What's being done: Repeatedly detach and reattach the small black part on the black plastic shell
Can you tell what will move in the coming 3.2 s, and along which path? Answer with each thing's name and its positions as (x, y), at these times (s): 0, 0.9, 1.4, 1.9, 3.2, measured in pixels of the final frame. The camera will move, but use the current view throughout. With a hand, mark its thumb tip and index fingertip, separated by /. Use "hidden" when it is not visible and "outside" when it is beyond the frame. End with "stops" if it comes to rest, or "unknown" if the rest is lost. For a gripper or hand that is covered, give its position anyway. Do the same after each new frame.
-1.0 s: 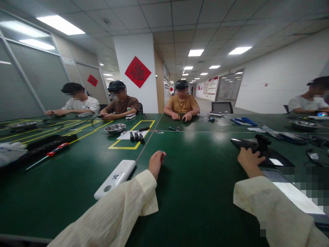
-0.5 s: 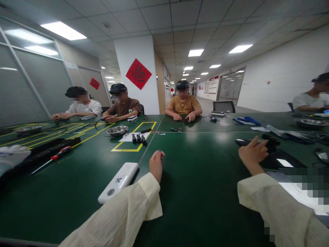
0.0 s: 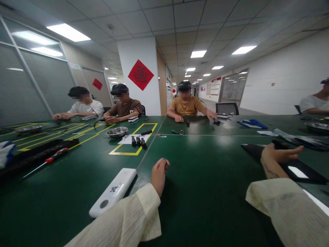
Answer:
black plastic shell: (290, 167) (290, 167) (290, 167) (290, 167) (283, 160)
small black hinge part: (280, 146) (278, 142) (181, 153) (154, 180) (152, 181)
left hand: (165, 160)/(168, 166) (167, 161)/(169, 168) (190, 191)/(188, 201) (190, 195)/(190, 200) (192, 207)/(188, 210)
right hand: (267, 148)/(298, 147) (271, 146)/(283, 141) (184, 157)/(182, 151) (164, 183)/(156, 180) (252, 155)/(273, 150)

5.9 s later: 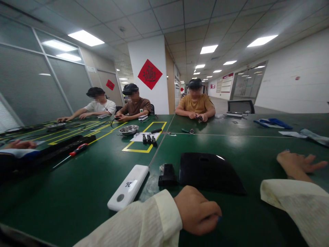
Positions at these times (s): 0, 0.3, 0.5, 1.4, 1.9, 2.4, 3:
small black hinge part: (168, 176) (168, 176) (168, 176) (174, 176) (175, 169) (196, 173) (212, 144)
left hand: (216, 220)/(219, 217) (187, 168)/(183, 160) (178, 162)/(173, 154) (177, 191)/(175, 165) (178, 164)/(173, 163) (197, 172)/(190, 163) (189, 175)/(191, 164)
right hand: (288, 152)/(292, 155) (252, 147)/(246, 143) (229, 157)/(219, 150) (199, 212)/(191, 207) (200, 208)/(192, 203) (204, 183)/(201, 161) (209, 149)/(209, 145)

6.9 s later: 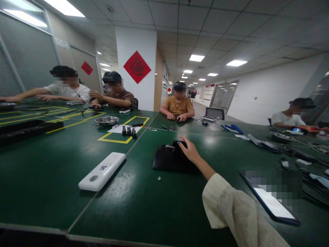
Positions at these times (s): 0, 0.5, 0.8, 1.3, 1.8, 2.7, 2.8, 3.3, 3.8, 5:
black plastic shell: (174, 159) (174, 159) (176, 163) (178, 164) (182, 160) (179, 158) (178, 159) (178, 159) (177, 160) (173, 162)
small black hinge part: (179, 148) (179, 149) (180, 149) (184, 150) (189, 150) (191, 156) (190, 158) (190, 160) (188, 161) (185, 160)
small silver screw: (159, 178) (159, 178) (159, 178) hidden hidden (162, 153) (162, 153) (163, 152) (168, 157) hidden
right hand: (179, 144)/(178, 138) (177, 144)/(175, 141) (177, 145)/(176, 143) (183, 143)/(183, 144) (189, 142)/(188, 145) (190, 150)/(188, 151) (189, 151)/(188, 151) (191, 154)/(190, 151) (187, 155)/(186, 154) (187, 155)/(185, 153)

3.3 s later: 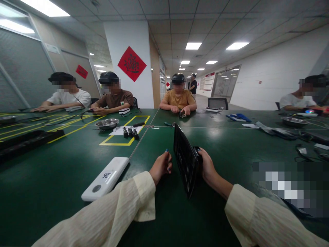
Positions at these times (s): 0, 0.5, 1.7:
small silver screw: (168, 152) (174, 157) hidden
left hand: (169, 150)/(169, 161) (176, 156)/(175, 164) (178, 157)/(177, 166)

